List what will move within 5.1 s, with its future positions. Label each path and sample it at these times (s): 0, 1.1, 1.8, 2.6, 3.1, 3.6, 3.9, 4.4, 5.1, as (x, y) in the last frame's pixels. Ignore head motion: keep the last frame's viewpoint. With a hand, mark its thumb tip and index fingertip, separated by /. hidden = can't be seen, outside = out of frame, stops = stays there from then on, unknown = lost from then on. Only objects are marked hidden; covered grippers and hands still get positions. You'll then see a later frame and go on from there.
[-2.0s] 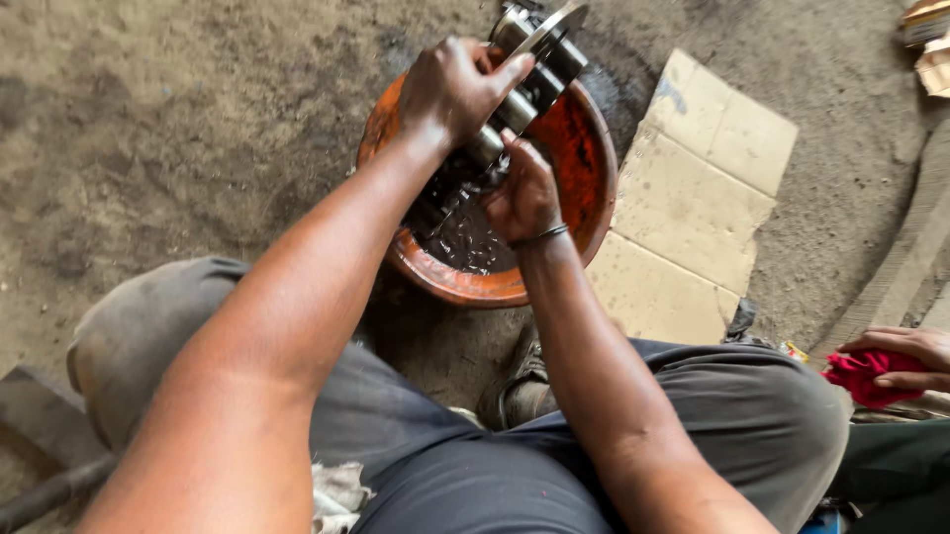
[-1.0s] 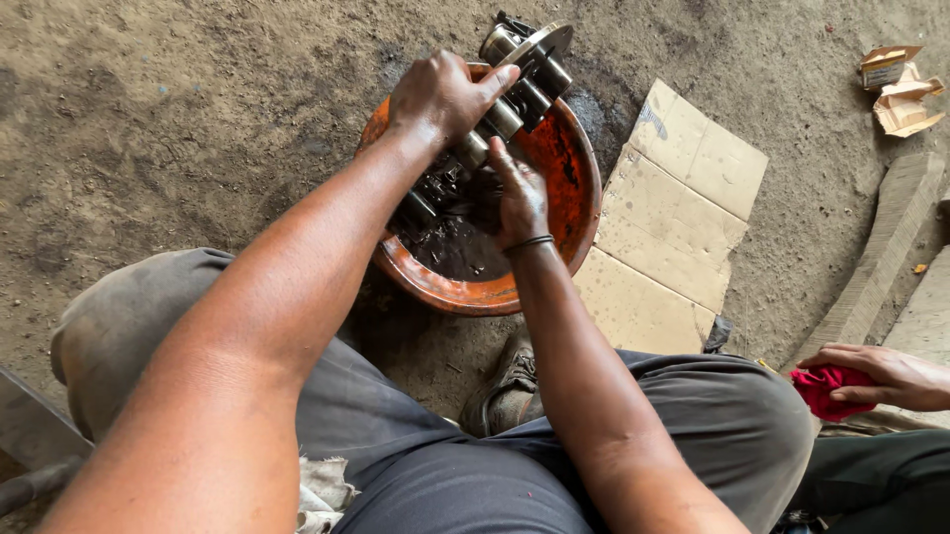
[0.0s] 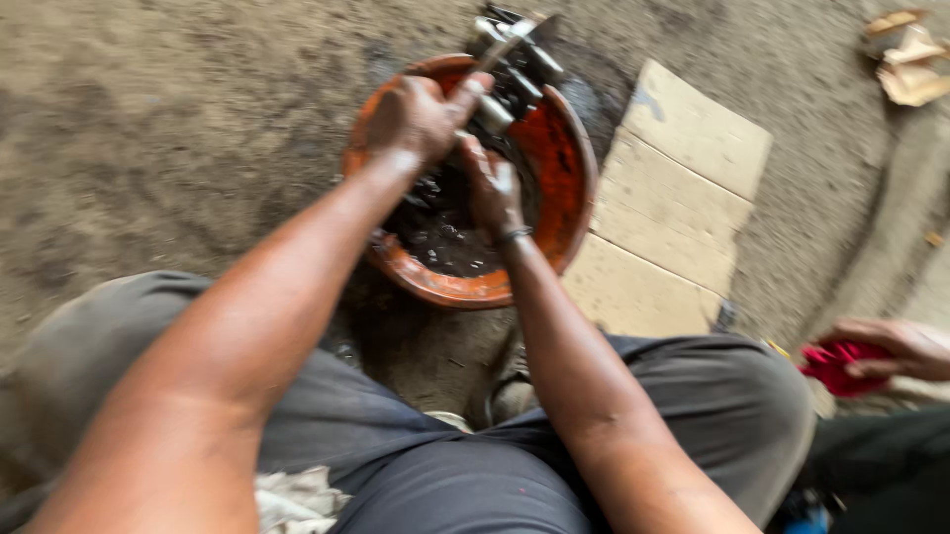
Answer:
metal plate with cylindrical sleeves: (472, 125) (469, 125) (478, 122) (488, 129) (581, 158) (538, 97) (527, 126) (510, 116) (495, 125)
left hand: (484, 83)/(437, 130) (488, 85)/(444, 137) (490, 88)/(441, 133) (499, 62)/(458, 110) (549, 43)/(502, 87) (574, 59)/(534, 86) (558, 83)/(531, 99) (533, 73)/(485, 110) (512, 90)/(498, 87)
right hand: (465, 150)/(457, 140) (449, 172)/(478, 143) (459, 171)/(484, 131) (501, 239)/(511, 227) unknown

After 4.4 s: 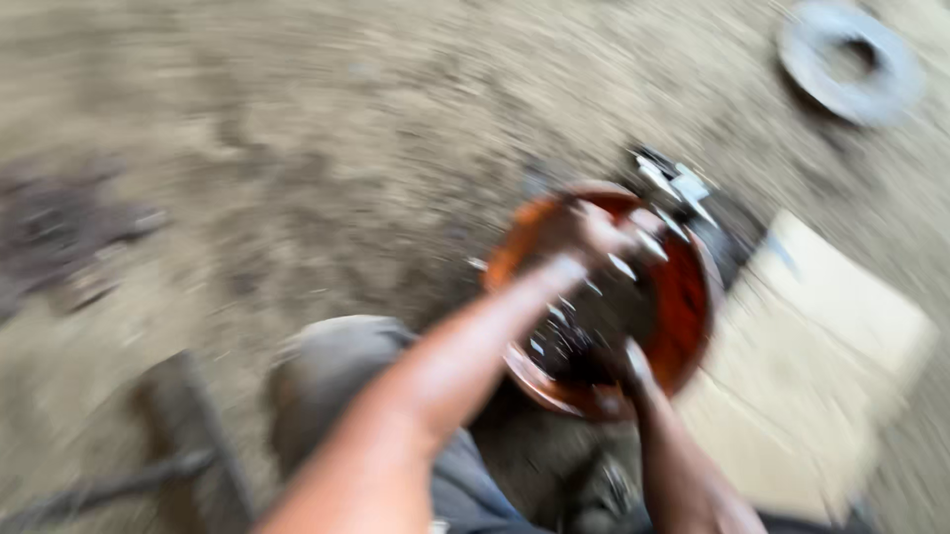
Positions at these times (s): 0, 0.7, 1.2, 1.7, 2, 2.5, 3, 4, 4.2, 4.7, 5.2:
metal plate with cylindrical sleeves: (616, 252) (601, 256) (599, 263) (607, 257) (607, 255) (608, 256) (608, 263) (600, 263) (602, 257) (615, 267) (612, 264)
left hand: (645, 226)/(594, 242) (624, 235)/(610, 229) (620, 239)/(580, 260) (625, 235)/(614, 219) (617, 236)/(575, 264) (612, 232)/(570, 259) (616, 242)/(566, 268) (612, 239)/(560, 265) (617, 238)/(583, 259) (627, 247)/(574, 266) (622, 247)/(569, 268)
right hand: (581, 362)/(586, 367) (574, 297)/(580, 286) (565, 293)/(593, 268) (587, 267)/(599, 263) (599, 257)/(608, 261) (586, 286)/(606, 259) (591, 277)/(603, 265) (695, 266)/(686, 256) (607, 280)/(627, 261) (591, 283)/(604, 276) (584, 286)/(595, 278)

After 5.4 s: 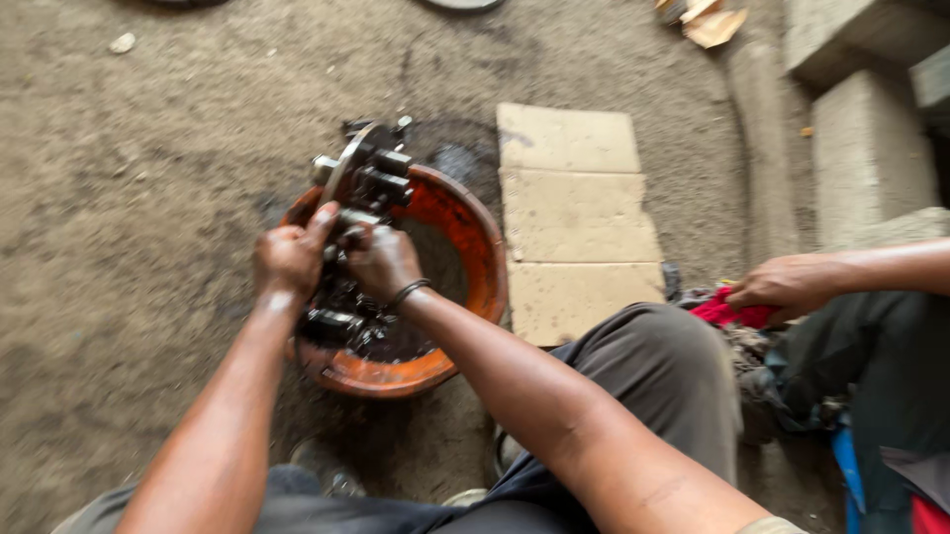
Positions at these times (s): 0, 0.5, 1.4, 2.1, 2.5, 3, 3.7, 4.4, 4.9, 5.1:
metal plate with cylindrical sleeves: (341, 234) (344, 236) (348, 244) (342, 247) (339, 245) (336, 238) (316, 242) (329, 240) (333, 253) (341, 241)
dark oily rag: hidden hidden (383, 257) (354, 263) (352, 260) (357, 264) (416, 307) (381, 291) (340, 272) (316, 261)
left hand: (333, 210)/(312, 262) (330, 214)/(311, 265) (320, 215)/(309, 244) (306, 221)/(318, 244) (311, 217)/(301, 254) (311, 209)/(301, 248) (303, 211)/(294, 251) (307, 213)/(296, 255) (308, 217)/(321, 229) (307, 216)/(324, 230)
right hand: (347, 250)/(344, 247) (337, 286)/(354, 244) (356, 272)/(359, 266) (336, 281)/(332, 281) (344, 279)/(346, 272) (337, 264)/(320, 269) (413, 320)/(422, 303) (424, 347)/(423, 339) (383, 232)/(372, 223) (327, 283)/(332, 263)

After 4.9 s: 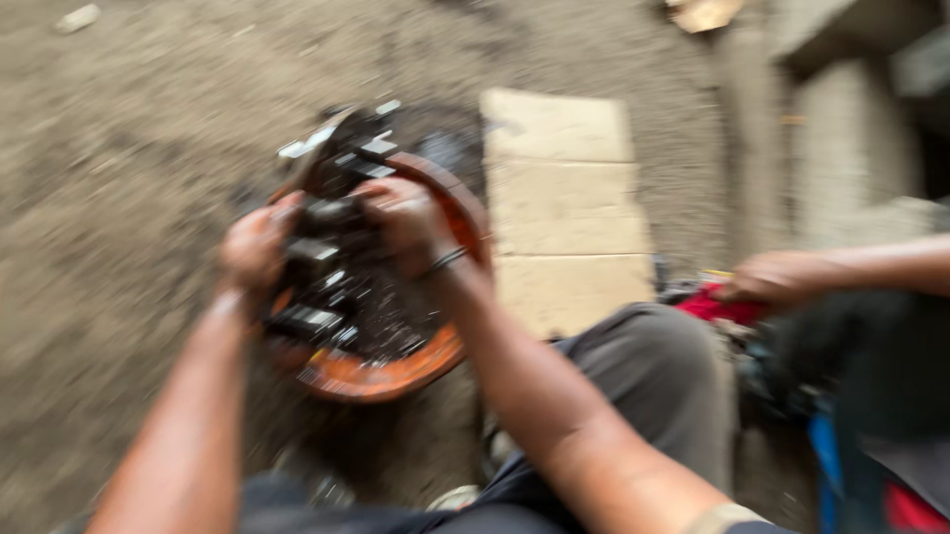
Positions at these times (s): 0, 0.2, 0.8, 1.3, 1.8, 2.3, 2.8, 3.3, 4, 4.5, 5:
metal plate with cylindrical sleeves: (319, 237) (327, 224) (333, 219) (315, 232) (310, 233) (315, 226) (307, 224) (307, 227) (314, 222) (321, 219) (315, 209)
dark oily rag: (325, 258) (297, 248) (328, 211) (349, 185) (318, 249) (364, 246) (336, 248) (360, 275) (399, 310) (313, 285) (293, 229)
left hand: (290, 200)/(306, 212) (289, 200)/(309, 214) (311, 191)/(330, 215) (314, 193)/(309, 237) (309, 188)/(311, 237) (315, 191)/(306, 226) (290, 192)/(318, 214) (275, 196)/(300, 217) (277, 194)/(290, 216) (284, 188)/(304, 209) (280, 191)/(296, 209)
right hand: (370, 215)/(358, 206) (310, 271)/(314, 250) (316, 236)/(334, 218) (346, 195)/(347, 179) (312, 258)/(321, 217) (353, 249)/(360, 241) (312, 272)/(321, 254) (365, 295)/(368, 293) (398, 305)/(401, 300) (302, 292)/(305, 277) (299, 238)/(296, 214)

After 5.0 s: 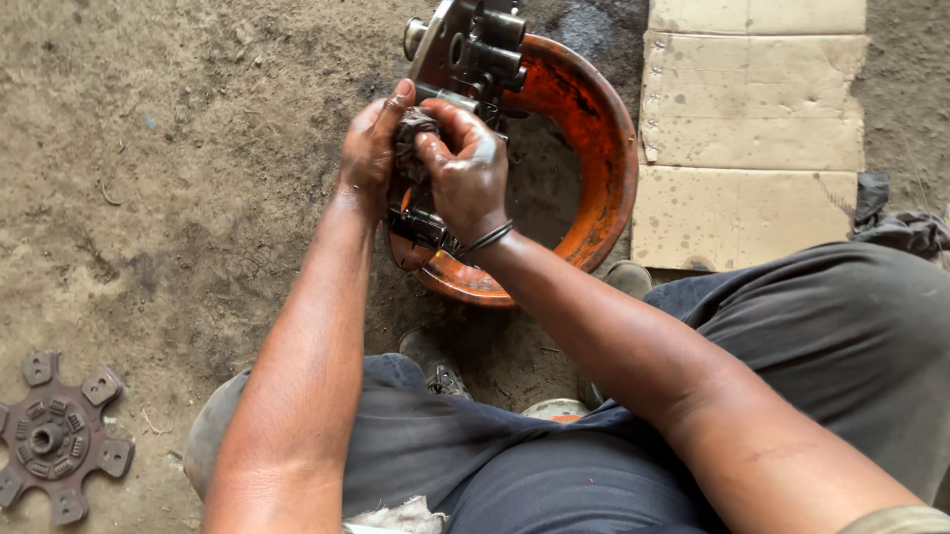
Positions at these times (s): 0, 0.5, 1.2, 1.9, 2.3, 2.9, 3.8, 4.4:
dark oily rag: (414, 131) (400, 228) (417, 208) (427, 204) (431, 202) (427, 202) (420, 202) (418, 200)
right hand: (419, 142)/(418, 113) (412, 238)/(404, 215) (435, 215)/(422, 202) (451, 163)/(449, 141) (445, 202)/(442, 187) (446, 145)/(441, 133) (434, 209)/(437, 184) (438, 206)/(430, 186)

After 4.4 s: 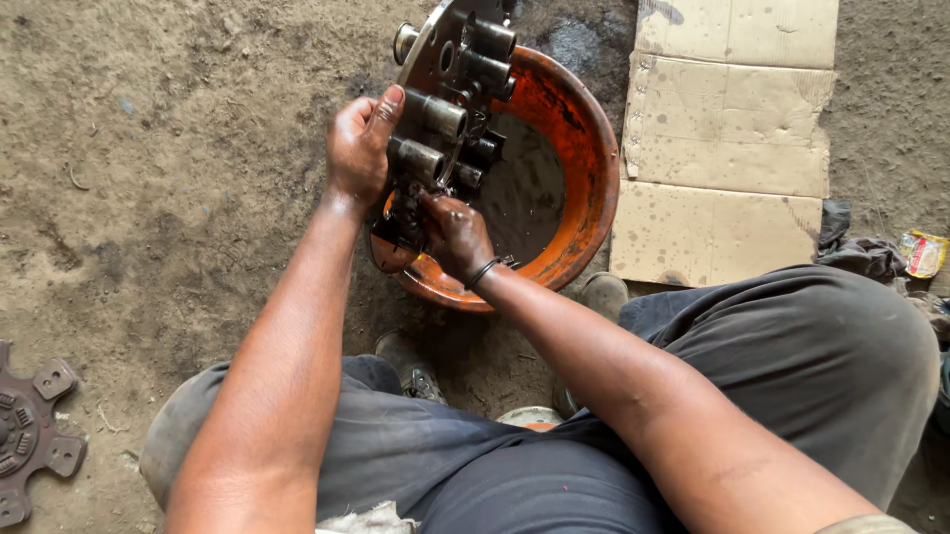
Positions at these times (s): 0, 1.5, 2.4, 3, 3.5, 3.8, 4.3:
dark oily rag: (408, 208) (418, 209) (515, 202) hidden hidden hidden hidden
left hand: (394, 88)/(397, 121) (401, 97)/(405, 133) (394, 103)/(394, 133) (403, 108)/(403, 133) (399, 101)/(402, 122) stops
right hand: (429, 214)/(421, 195) (428, 206)/(433, 195) (519, 197)/(528, 206) (525, 232)/(532, 214) (534, 227)/(531, 226) (504, 188)/(507, 182) (446, 143)/(445, 140)

